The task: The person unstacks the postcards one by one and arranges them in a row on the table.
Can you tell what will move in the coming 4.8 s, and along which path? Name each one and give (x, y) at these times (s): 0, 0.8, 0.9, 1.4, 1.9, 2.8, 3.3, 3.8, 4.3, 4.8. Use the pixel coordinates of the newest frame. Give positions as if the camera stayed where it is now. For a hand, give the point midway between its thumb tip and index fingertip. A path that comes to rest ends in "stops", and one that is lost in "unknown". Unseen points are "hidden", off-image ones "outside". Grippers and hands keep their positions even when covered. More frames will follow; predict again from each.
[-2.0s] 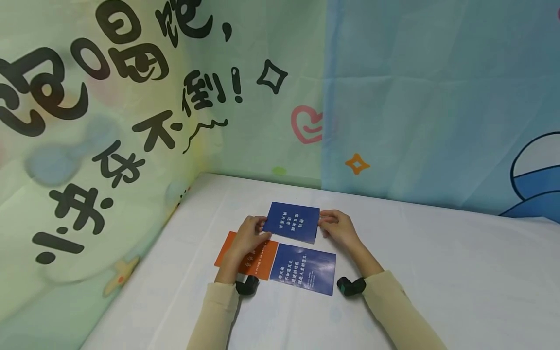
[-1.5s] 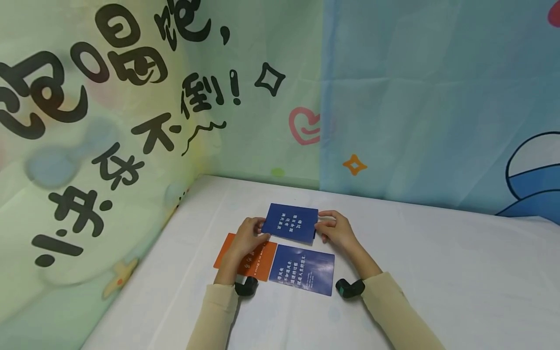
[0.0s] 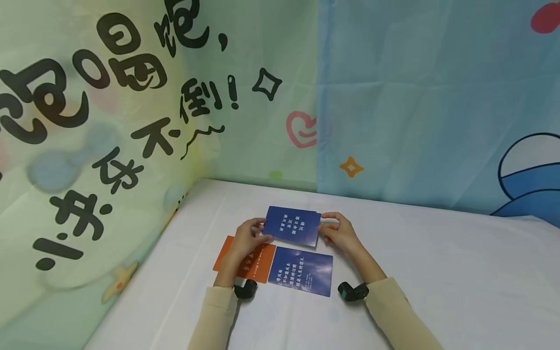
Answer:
blue postcard with small white text: (292, 226) (298, 226) (299, 226) (306, 228) (314, 231) (330, 235) (338, 239) (349, 242) (355, 248) (363, 257)
left hand: (281, 226) (288, 227) (288, 227) (293, 229) (300, 231) (314, 236) (321, 241) (329, 246) (335, 251) (341, 258)
right hand: (330, 219) (339, 220) (339, 220) (346, 222) (354, 225) (371, 229) (380, 233) (387, 232) (396, 237) (404, 244)

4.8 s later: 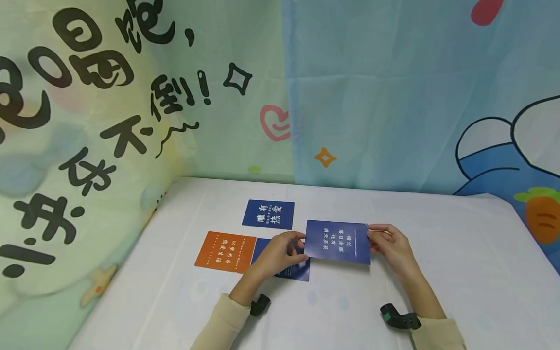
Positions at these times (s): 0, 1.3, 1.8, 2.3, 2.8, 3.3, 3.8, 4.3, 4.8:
blue postcard with small white text: (338, 242) (342, 261) (342, 266) stops
left hand: (318, 244) (321, 261) (320, 266) (321, 268) (322, 266) (322, 258) (313, 242) (297, 228) (283, 219)
right hand: (376, 228) (378, 241) (375, 245) (374, 244) (376, 240) (380, 236) (377, 235) (369, 230) (356, 226)

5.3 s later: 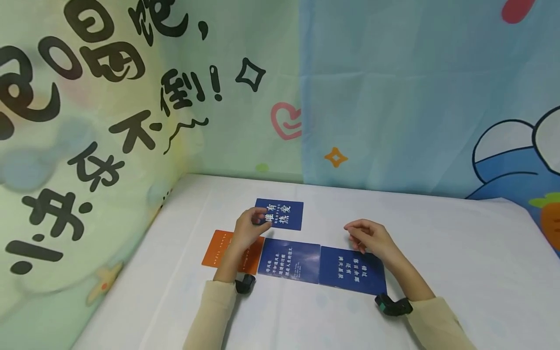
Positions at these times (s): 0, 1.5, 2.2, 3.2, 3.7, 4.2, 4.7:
left hand: (280, 216) (267, 216) stops
right hand: (356, 226) (322, 211) (315, 202) (313, 203) (313, 206) stops

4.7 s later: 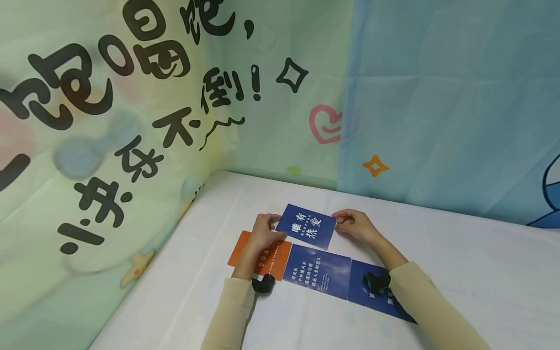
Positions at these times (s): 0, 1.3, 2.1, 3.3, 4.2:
blue postcard with four large white characters: (306, 226) (315, 225) (331, 231) (352, 237) (376, 249)
left hand: (294, 224) (303, 221) (316, 228) (334, 237) (356, 246)
right hand: (343, 220) (355, 217) (370, 223) (396, 229) (423, 241)

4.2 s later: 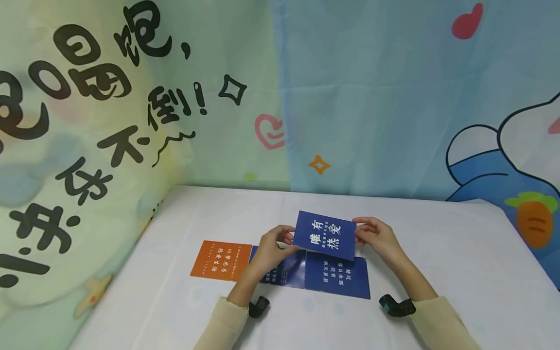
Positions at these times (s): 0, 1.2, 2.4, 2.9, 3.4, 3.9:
blue postcard with four large white characters: (325, 235) (358, 249) (395, 265) (402, 278) (402, 283) (402, 286)
left hand: (308, 236) (337, 250) (369, 266) (377, 278) (377, 284) (380, 287)
right hand: (363, 223) (399, 235) (432, 252) (441, 264) (440, 268) (440, 269)

